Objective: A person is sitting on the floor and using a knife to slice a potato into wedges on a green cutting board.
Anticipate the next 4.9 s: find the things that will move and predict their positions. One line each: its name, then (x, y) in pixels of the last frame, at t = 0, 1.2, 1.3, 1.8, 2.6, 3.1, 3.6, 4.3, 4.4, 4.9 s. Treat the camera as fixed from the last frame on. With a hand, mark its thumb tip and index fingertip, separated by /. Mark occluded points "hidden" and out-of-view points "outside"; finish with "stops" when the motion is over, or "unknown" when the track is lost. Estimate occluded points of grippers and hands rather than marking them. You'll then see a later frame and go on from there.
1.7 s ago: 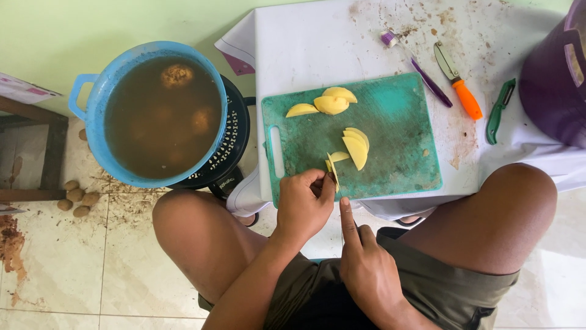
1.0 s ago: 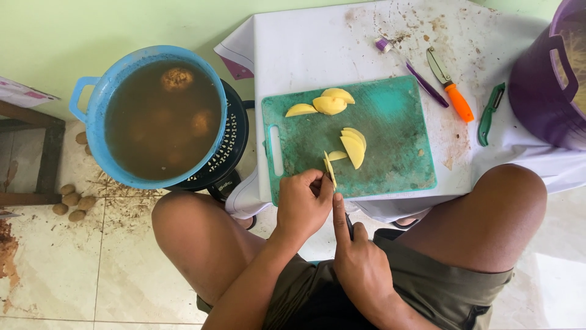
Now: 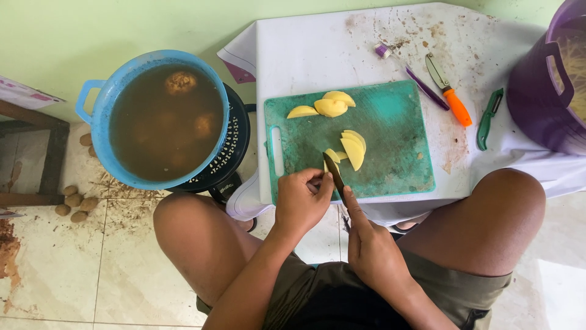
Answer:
black-handled kitchen knife: (342, 188) (378, 190) (379, 192) (385, 188) (380, 186) (347, 196) (380, 186) (346, 196) (343, 195) (341, 191)
small peeled potato piece: (327, 167) (328, 154) (328, 154) (328, 154) (328, 154) (328, 154) (375, 149) hidden hidden hidden
slim peeled potato wedge: (302, 112) (302, 112) (302, 112) (302, 112) (302, 112) (302, 112) (308, 116) (324, 169) (326, 171) (322, 165)
left hand: (330, 178)/(328, 184) (336, 158)/(338, 137) (360, 167)/(356, 146) (336, 170)/(337, 155) (383, 194)/(371, 147) (299, 140)/(295, 117) (299, 125)/(302, 110) (322, 174)/(318, 173) (323, 175)/(318, 162) (322, 177)/(316, 180)
right hand: (357, 232)/(351, 190) (396, 208)/(382, 188) (393, 211)/(381, 189) (393, 209)/(385, 185) (390, 205)/(382, 180) (362, 223)/(363, 198) (391, 213)/(391, 189) (356, 228)/(352, 193) (353, 228)/(347, 193) (354, 228)/(346, 193)

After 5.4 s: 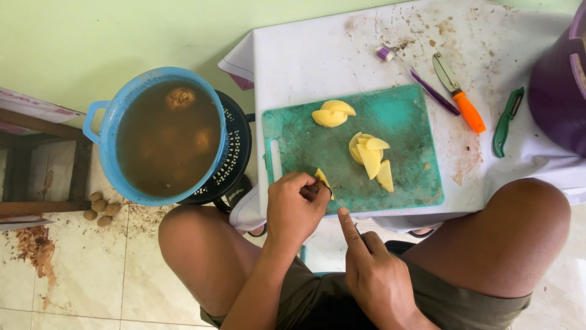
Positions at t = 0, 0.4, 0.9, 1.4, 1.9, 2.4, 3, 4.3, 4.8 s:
black-handled kitchen knife: (342, 210) (339, 208) (335, 203) (345, 204) (340, 209) (337, 207) (341, 210) (381, 198) (337, 208)
left hand: (323, 190)/(316, 192) (322, 190)/(317, 192) (321, 190)/(316, 193) (322, 189)/(317, 191) (325, 190)/(317, 196) (322, 189)/(316, 195) (324, 189)/(318, 189) (315, 178)/(316, 167) (315, 191)/(313, 185)
right hand: (357, 252)/(345, 212) (355, 253)/(344, 209) (351, 243)/(340, 203) (360, 245)/(350, 207) (356, 252)/(344, 212) (353, 248)/(340, 206) (356, 245)/(344, 210) (389, 233)/(388, 198) (352, 247)/(342, 211)

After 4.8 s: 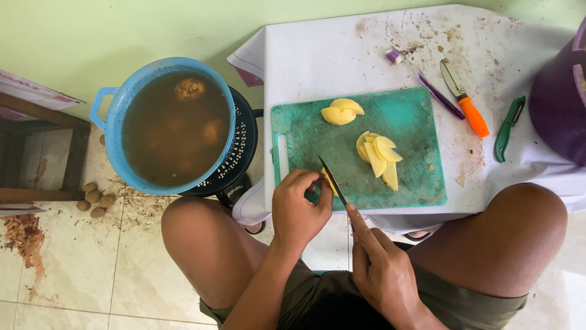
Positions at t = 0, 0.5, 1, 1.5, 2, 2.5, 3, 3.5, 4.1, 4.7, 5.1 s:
black-handled kitchen knife: (346, 204) (342, 207) (341, 205) (340, 198) (344, 207) (369, 203) (369, 199) (391, 192) (392, 196) (373, 200) (360, 206)
left hand: (325, 187)/(323, 181) (324, 187)/(321, 182) (325, 186)/(321, 183) (328, 188)/(326, 184) (327, 186)/(323, 173) (324, 187)/(322, 174) (341, 190)/(341, 170) (369, 188)/(368, 156) (384, 194)/(379, 157) (320, 189)/(325, 181) (334, 188)/(331, 192)
right hand: (359, 243)/(351, 207) (357, 249)/(347, 209) (353, 246)/(344, 206) (352, 235)/(344, 199) (358, 247)/(350, 211) (382, 242)/(374, 206) (387, 234)/(372, 201) (407, 226)/(393, 195) (406, 227)/(393, 199) (383, 233)/(378, 202) (368, 239)/(364, 207)

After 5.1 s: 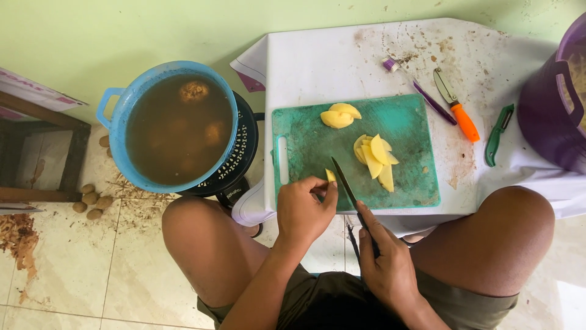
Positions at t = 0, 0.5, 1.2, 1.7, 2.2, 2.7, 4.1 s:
right hand: (364, 237)/(361, 206) (363, 240)/(353, 208) (358, 245)/(349, 208) (355, 242)/(349, 207) (368, 245)/(363, 209) (361, 248)/(353, 211) (359, 250)/(349, 212)

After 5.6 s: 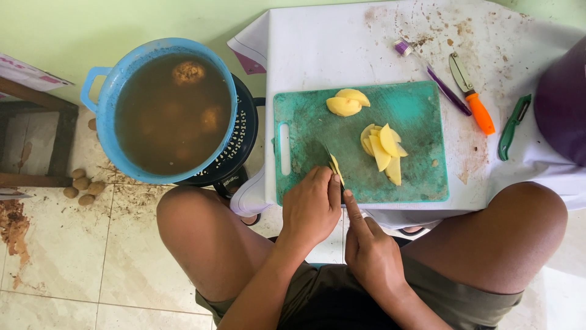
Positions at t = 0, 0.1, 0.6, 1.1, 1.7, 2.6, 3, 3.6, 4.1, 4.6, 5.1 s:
black-handled kitchen knife: (346, 192) (347, 194) (379, 199) (390, 192) (409, 199) (451, 216) (374, 215) (370, 210) (368, 204) (354, 201) (354, 201)
slim peeled potato wedge: (335, 171) (335, 172) (376, 168) stops
thick peeled potato wedge: (343, 106) (343, 106) (343, 106) (343, 106) (343, 106) (350, 108) (339, 121) (335, 172) stops
left hand: (335, 180)/(330, 186) (334, 179)/(330, 184) (331, 180)/(330, 183) (372, 188)/(366, 168) (410, 184)/(398, 159) (345, 121)/(342, 92) (334, 135)/(335, 115) (321, 178)/(335, 152) (326, 175)/(333, 170) (319, 175)/(330, 168) (319, 175)/(330, 168)
right hand: (356, 230)/(351, 194) (357, 232)/(352, 196) (390, 233)/(381, 203) (401, 220)/(389, 195) (408, 218)/(401, 200) (449, 240)/(452, 208) (389, 246)/(381, 217) (384, 242)/(380, 213) (380, 236)/(373, 206) (368, 234)/(360, 202) (367, 235)/(358, 203)

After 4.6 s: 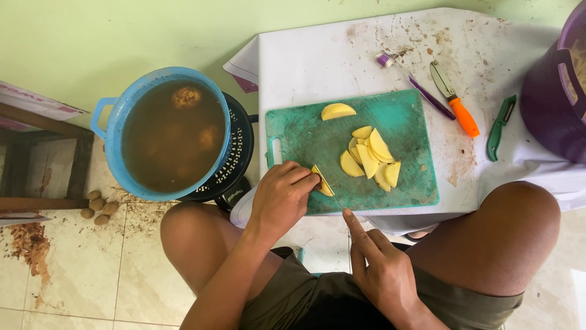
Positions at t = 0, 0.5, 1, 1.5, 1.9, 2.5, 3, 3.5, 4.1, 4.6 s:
black-handled kitchen knife: (343, 210) (344, 210) (343, 209) (338, 203) (336, 200) (333, 197) (362, 219) (354, 213) (342, 210) (341, 208)
right hand: (359, 243)/(348, 211) (358, 244)/(347, 212) (357, 243)/(346, 210) (354, 237)/(343, 201) (351, 233)/(341, 201) (348, 228)/(338, 198) (379, 258)/(370, 227) (368, 247)/(360, 214) (357, 247)/(347, 211) (355, 244)/(346, 208)

